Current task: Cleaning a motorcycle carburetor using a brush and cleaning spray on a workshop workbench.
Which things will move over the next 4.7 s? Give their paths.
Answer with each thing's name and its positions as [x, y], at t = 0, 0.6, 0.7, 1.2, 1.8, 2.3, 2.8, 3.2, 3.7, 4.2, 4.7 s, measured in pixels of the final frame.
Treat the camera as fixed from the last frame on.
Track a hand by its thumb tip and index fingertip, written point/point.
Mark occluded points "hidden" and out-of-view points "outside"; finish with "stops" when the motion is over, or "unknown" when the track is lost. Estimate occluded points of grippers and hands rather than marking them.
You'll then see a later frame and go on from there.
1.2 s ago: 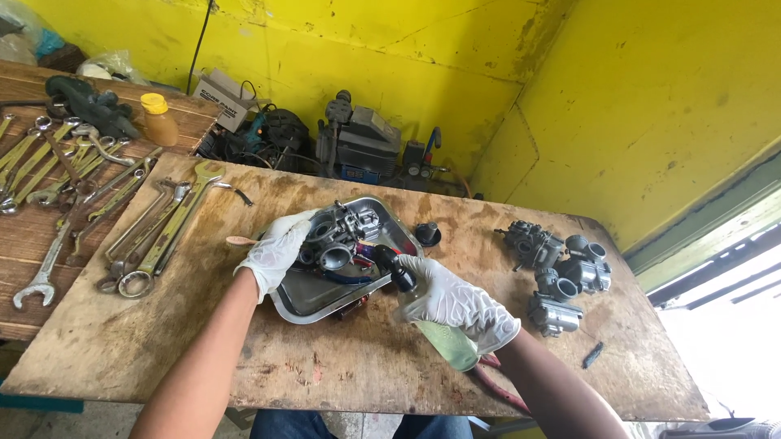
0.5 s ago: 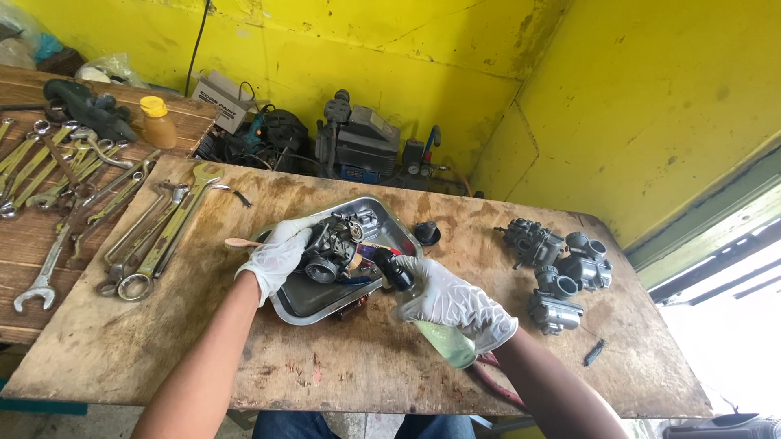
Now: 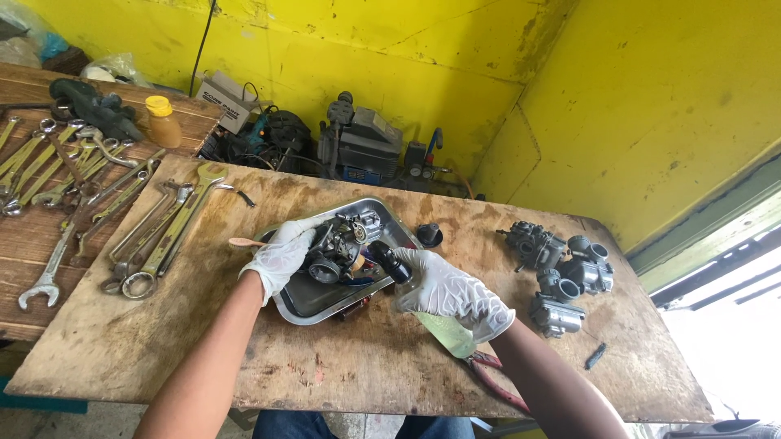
metal carburetor with tan floats: [334, 250] [334, 250] [335, 251] [337, 248] [338, 247] [337, 248] [338, 246] [323, 242] [315, 238] [315, 237] [321, 239]
clear spray bottle with black nozzle: [427, 306] [418, 303] [413, 307] [423, 315] [427, 325] [433, 324] [435, 326] [435, 328] [415, 326] [382, 319] [384, 320]
left hand: [332, 229]/[339, 220] [312, 255]/[317, 243] [314, 267]/[319, 254] [311, 284]/[314, 269] [327, 254]/[328, 236] [338, 238]/[337, 219] [351, 274]/[344, 218] [322, 247]/[324, 221] [300, 232]/[308, 223] [293, 225]/[307, 221] [302, 224]/[314, 224]
right hand: [387, 307]/[377, 283] [379, 306]/[372, 273] [368, 320]/[355, 275] [384, 324]/[374, 294] [402, 326]/[365, 284] [387, 322]/[383, 303] [389, 333]/[386, 305] [386, 332]/[385, 296] [384, 319]/[369, 286] [339, 310]/[332, 272] [350, 325]/[349, 279]

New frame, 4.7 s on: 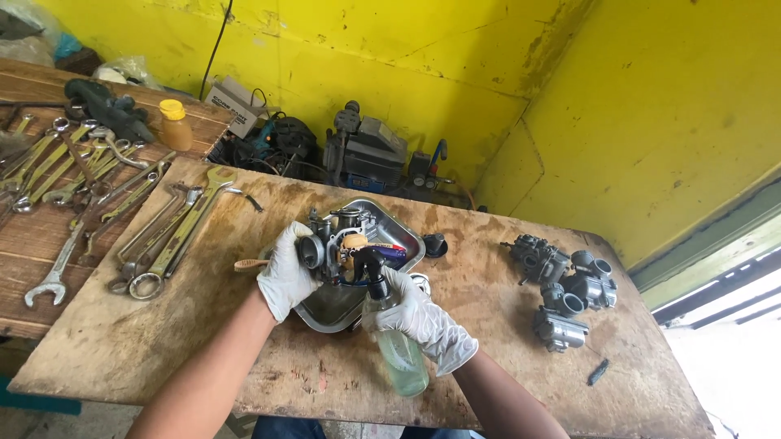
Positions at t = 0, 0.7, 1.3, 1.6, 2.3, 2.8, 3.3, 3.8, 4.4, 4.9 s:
metal carburetor with tan floats: [332, 245] [338, 242] [339, 244] [338, 245] [340, 244] [340, 243] [338, 242] [337, 238] [341, 237] [344, 234]
clear spray bottle with black nozzle: [390, 328] [393, 330] [393, 331] [393, 330] [396, 330] [404, 346] [409, 346] [408, 347] [403, 341] [405, 339]
left hand: [314, 229]/[325, 231] [317, 236]/[319, 236] [319, 235]/[321, 237] [320, 234]/[325, 235] [316, 230]/[330, 228] [314, 228]/[335, 224] [312, 225]/[340, 221] [312, 225]/[342, 217] [319, 232]/[333, 225] [323, 237]/[325, 229]
right hand: [357, 332]/[357, 286] [359, 328]/[359, 284] [356, 327]/[360, 297] [357, 328]/[357, 299] [359, 321]/[362, 296] [380, 337]/[375, 313] [375, 338]/[370, 304] [378, 338]/[370, 308] [369, 330]/[367, 308] [368, 329]/[359, 273]

